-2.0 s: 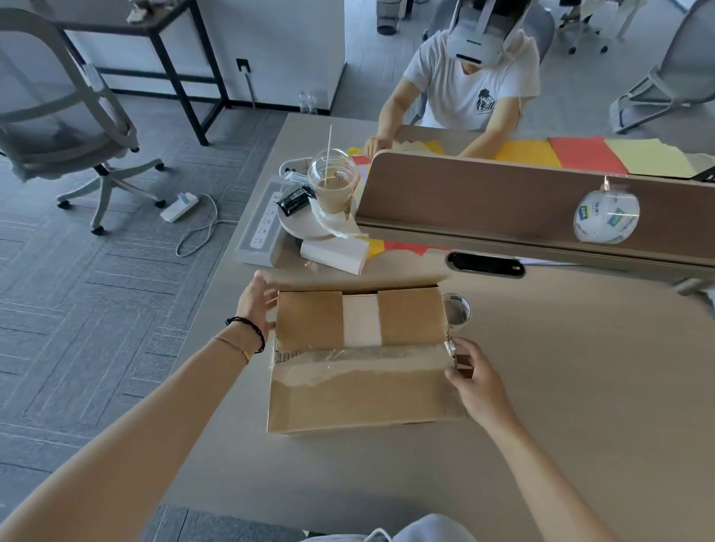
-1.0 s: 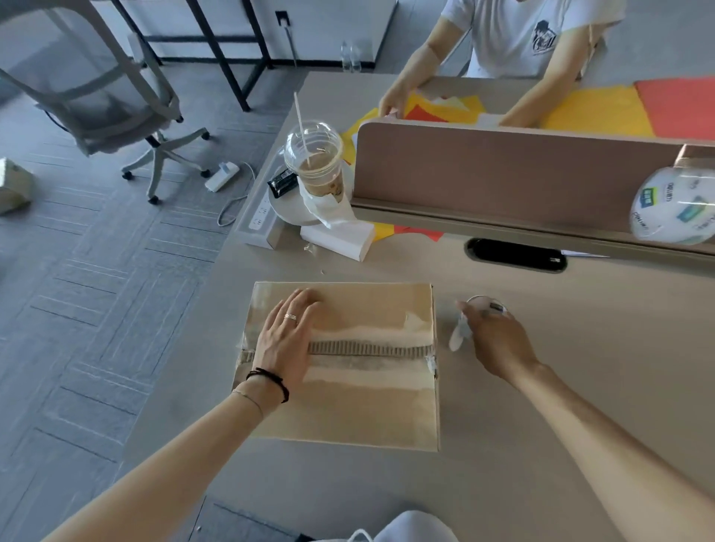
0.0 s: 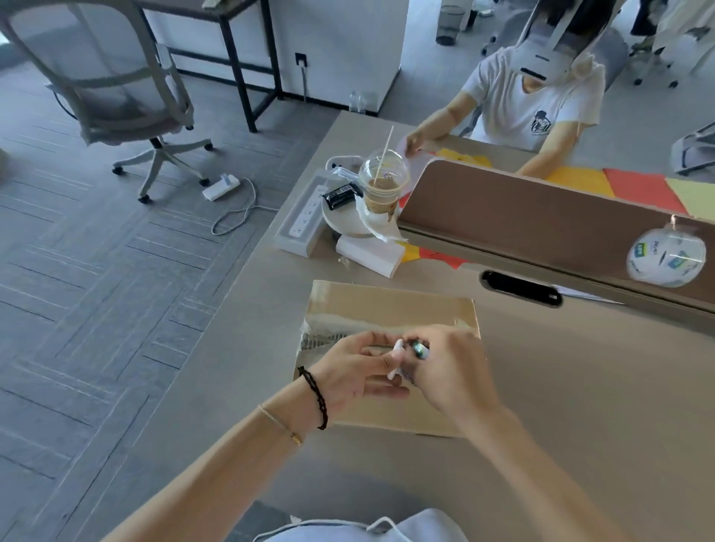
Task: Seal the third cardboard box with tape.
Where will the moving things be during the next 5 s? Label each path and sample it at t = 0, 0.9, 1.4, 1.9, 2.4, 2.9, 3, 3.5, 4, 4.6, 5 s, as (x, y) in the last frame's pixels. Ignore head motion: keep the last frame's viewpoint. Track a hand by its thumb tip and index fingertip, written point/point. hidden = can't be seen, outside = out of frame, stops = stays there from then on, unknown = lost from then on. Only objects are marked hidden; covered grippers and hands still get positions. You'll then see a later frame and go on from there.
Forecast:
roll of clear packing tape: (416, 355) (325, 366) (323, 374) (366, 364) (398, 353) (439, 356) (429, 352) (396, 346) (388, 346) (388, 344) (382, 342)
small white oval cutter: (397, 355) (264, 381) stops
left hand: (405, 357)/(406, 350) (274, 391)/(265, 376) (337, 351)/(326, 338) (347, 332)/(352, 341) (336, 318)/(338, 329) (298, 305)/(300, 318) (292, 304)/(294, 316) (273, 316)/(273, 325) (283, 331)/(282, 339) (298, 322)/(300, 322) (313, 301)/(313, 296)
right hand: (404, 349)/(403, 355) (324, 331)/(318, 341) (333, 319)/(335, 352) (373, 338)/(373, 308) (391, 346)/(391, 350) (408, 341)/(425, 356) (407, 330)/(429, 352) (371, 331)/(417, 342) (367, 332)/(412, 346) (364, 331)/(411, 343) (390, 328)/(414, 350)

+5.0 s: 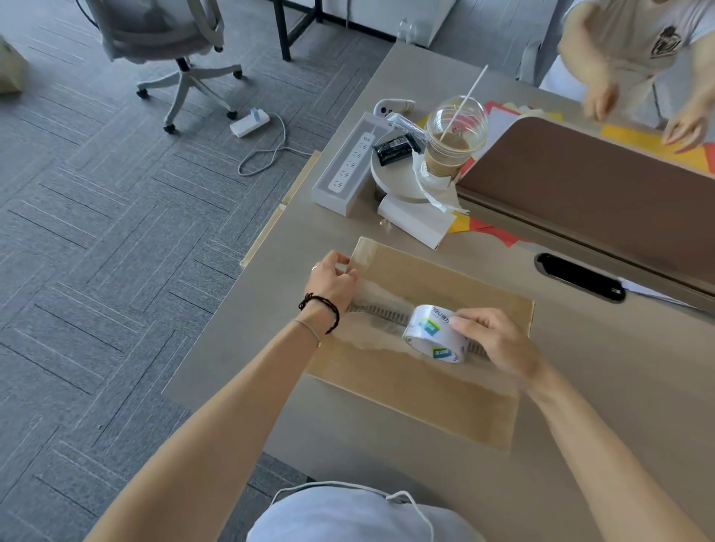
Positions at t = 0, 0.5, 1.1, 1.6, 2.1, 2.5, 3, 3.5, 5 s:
roll of clear packing tape: (436, 333) (468, 347) (511, 360) (523, 364) (549, 376) (575, 388) (591, 388) (592, 390) (563, 384)
left hand: (353, 271)/(353, 265) (349, 270)/(352, 263) (359, 257)/(351, 272) (369, 266)/(355, 248) (399, 285)/(406, 256) (414, 281)/(403, 256) (427, 285)/(409, 252) (478, 310)/(461, 275) (483, 318)/(482, 277)
right hand: (448, 319)/(469, 345) (453, 321)/(483, 343) (497, 330)/(530, 355) (527, 342)/(567, 371) (563, 353)/(596, 380) (558, 366)/(602, 390) (580, 370)/(576, 381) (602, 381)/(590, 390) (512, 344)/(513, 327)

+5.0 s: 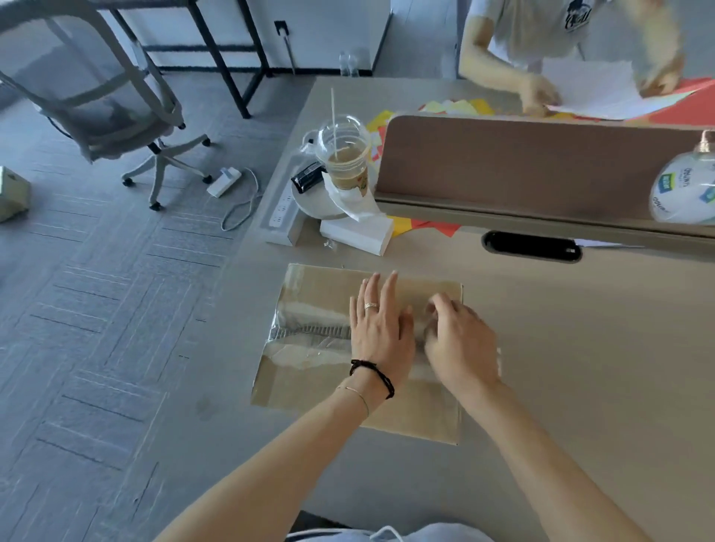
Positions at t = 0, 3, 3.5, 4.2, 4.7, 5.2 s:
roll of clear packing tape: (492, 358) hidden hidden (499, 339) (531, 334) (514, 335)
small white oval cutter: hidden (487, 361) (482, 356) (501, 385) (532, 371) (554, 363)
right hand: (438, 330)/(434, 313) (481, 360)/(481, 375) (482, 355)/(471, 356) (493, 390)/(507, 398) (533, 346)/(514, 366) (536, 351)/(532, 368)

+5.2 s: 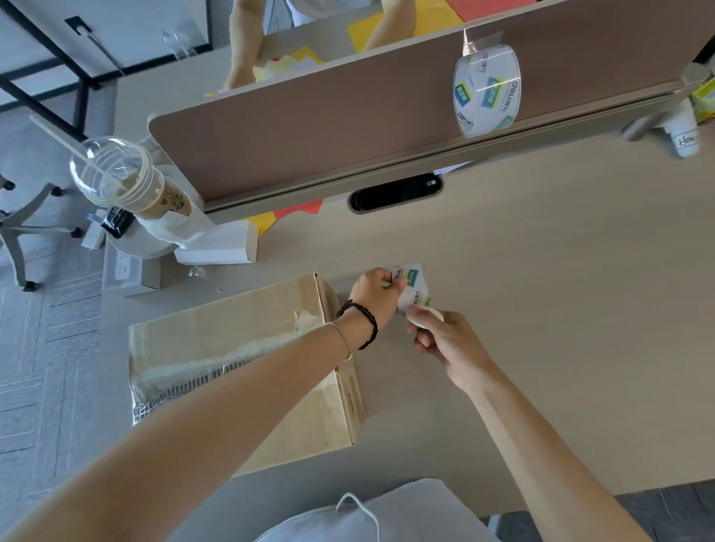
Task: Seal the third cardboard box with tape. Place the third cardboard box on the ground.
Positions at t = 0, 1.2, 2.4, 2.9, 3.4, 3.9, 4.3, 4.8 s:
brown cardboard box: (246, 378) (246, 378) (237, 395) outside outside outside outside outside
roll of clear packing tape: (410, 287) (446, 283) stops
left hand: (404, 276)/(400, 288) (311, 321)/(318, 329) (132, 400)/(157, 409) outside outside outside outside outside
right hand: (409, 310)/(411, 329) (342, 332)/(335, 344) (298, 358)/(307, 339) (67, 500)/(90, 473) outside outside outside outside

